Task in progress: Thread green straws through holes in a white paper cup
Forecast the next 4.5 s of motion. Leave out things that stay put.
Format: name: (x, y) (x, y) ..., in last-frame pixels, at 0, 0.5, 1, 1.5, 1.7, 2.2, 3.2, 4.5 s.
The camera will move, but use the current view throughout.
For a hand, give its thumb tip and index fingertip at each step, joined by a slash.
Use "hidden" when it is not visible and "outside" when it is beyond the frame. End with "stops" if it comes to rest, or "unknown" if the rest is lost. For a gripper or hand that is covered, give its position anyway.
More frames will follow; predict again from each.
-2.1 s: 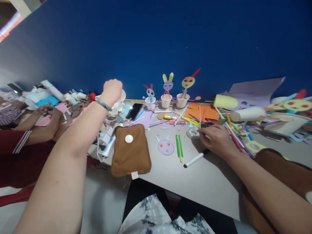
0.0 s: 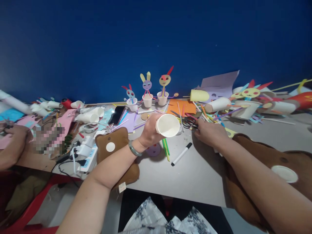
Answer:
white paper cup: (168, 125) (156, 115) (157, 115) (159, 117) (160, 118) (162, 121) (164, 122) (162, 121)
small dark thread snips: hidden (196, 127) (193, 120) (183, 128) (176, 133) (172, 134) stops
left hand: (172, 134)/(165, 117) (156, 111)/(159, 112) (156, 110)/(159, 113) (159, 111)/(163, 115) (159, 111)/(164, 117) (159, 111)/(166, 120) (161, 113)/(168, 123) (163, 115)/(166, 121)
right hand: (196, 129)/(197, 126) (194, 129)/(198, 128) (194, 114)/(189, 115) (185, 128)/(178, 134) (175, 135)/(172, 137) (171, 137)/(174, 143) (170, 134)/(173, 143) (170, 132)/(172, 142)

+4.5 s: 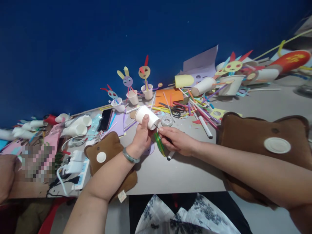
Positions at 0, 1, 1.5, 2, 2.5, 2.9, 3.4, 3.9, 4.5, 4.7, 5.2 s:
white paper cup: (148, 118) (146, 117) (145, 117) (159, 121) (162, 123) (162, 122) (158, 120) (151, 118) stops
small dark thread snips: (159, 130) (160, 127) (161, 128) (180, 119) (179, 123) (178, 122) (178, 120) (170, 128) (169, 125) stops
left hand: (147, 111)/(153, 116) (145, 111)/(148, 115) (138, 110)/(153, 117) (168, 130)/(156, 115) (170, 134)/(162, 116) (168, 134)/(161, 114) (165, 130)/(156, 115) (159, 123)/(149, 109) (164, 124)/(150, 109) (164, 125)/(150, 110) (163, 125)/(149, 114)
right hand: (157, 128)/(161, 137) (158, 130)/(165, 135) (160, 130)/(166, 137) (164, 127)/(168, 116) (164, 129)/(168, 117) (163, 130)/(168, 120) (167, 125)/(169, 117) (167, 133)/(165, 128) (168, 129)/(171, 131) stops

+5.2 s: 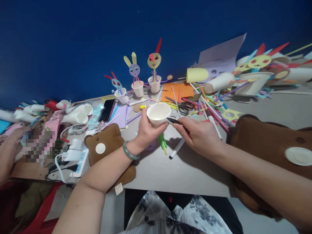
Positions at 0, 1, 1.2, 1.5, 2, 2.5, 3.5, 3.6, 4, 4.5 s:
white paper cup: (158, 115) (157, 115) (157, 115) (155, 114) (148, 106) (149, 109) (146, 114) stops
small dark thread snips: (175, 122) (171, 120) (171, 120) (170, 119) (163, 112) (161, 116) (161, 122) stops
left hand: (170, 121)/(155, 108) (164, 124)/(154, 109) (162, 124)/(153, 108) (161, 123)/(150, 106) (153, 112)/(149, 114) (153, 115)/(152, 114) (153, 119)/(153, 120) stops
right hand: (174, 125)/(179, 127) (170, 123)/(174, 130) (169, 122)/(171, 129) (169, 121)/(171, 128) (162, 114)/(167, 119) (161, 117)/(166, 122) (160, 124)/(167, 128) (161, 126)/(169, 129) (161, 125)/(167, 132) (160, 124)/(166, 131)

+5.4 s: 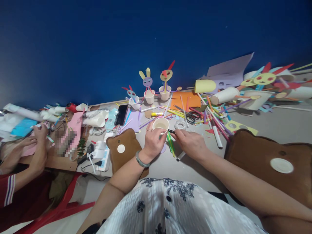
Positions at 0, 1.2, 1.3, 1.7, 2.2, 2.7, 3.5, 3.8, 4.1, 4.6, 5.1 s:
white paper cup: (161, 126) (167, 128) (167, 128) (165, 127) (163, 126) (160, 125) (162, 126) stops

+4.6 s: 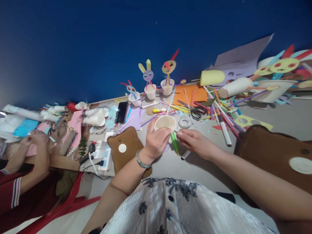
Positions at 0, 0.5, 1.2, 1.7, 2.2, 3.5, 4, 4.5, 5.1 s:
white paper cup: (165, 125) (166, 125) (171, 127) (173, 127) (176, 126) (179, 128) (173, 123) (172, 120) (172, 118)
small dark thread snips: (176, 133) (177, 133) (189, 129) (189, 130) (193, 128) (195, 121) (183, 130) (180, 130) (178, 131)
left hand: (169, 134)/(173, 132) (170, 135)/(173, 133) (164, 124)/(163, 124) (166, 126)/(165, 126) (167, 126)/(168, 125) (176, 135)/(177, 133) (169, 128)/(168, 129) (169, 128)/(167, 129) (171, 128)/(170, 128)
right hand: (175, 132)/(181, 141) (175, 132)/(184, 142) (179, 129)/(185, 132) (176, 136)/(179, 123) (181, 132)/(182, 119) (186, 126)/(185, 118) (179, 132)/(179, 128) (178, 134)/(178, 129) (177, 135)/(177, 131)

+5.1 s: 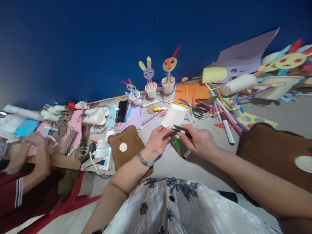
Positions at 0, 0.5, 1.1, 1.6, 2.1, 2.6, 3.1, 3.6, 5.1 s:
white paper cup: (174, 117) (172, 117) (173, 117) (174, 117) (174, 117) (175, 120) (178, 132) (173, 136) (173, 132)
small dark thread snips: (180, 129) (181, 128) (181, 128) (182, 129) (183, 128) (184, 130) (194, 128) (185, 134) (182, 130)
left hand: (172, 127)/(172, 126) (172, 127)/(172, 127) (172, 128)/(173, 128) (172, 128)/(173, 128) (172, 127)/(172, 127) (170, 125)/(167, 130) (172, 127)/(167, 133) stops
right hand: (179, 133)/(178, 130) (181, 131)/(179, 130) (181, 131)/(179, 130) (182, 132)/(180, 130) (182, 130)/(182, 132) (181, 134)/(181, 131) (178, 135)/(189, 129) (174, 136)/(185, 137) (182, 134)/(188, 135)

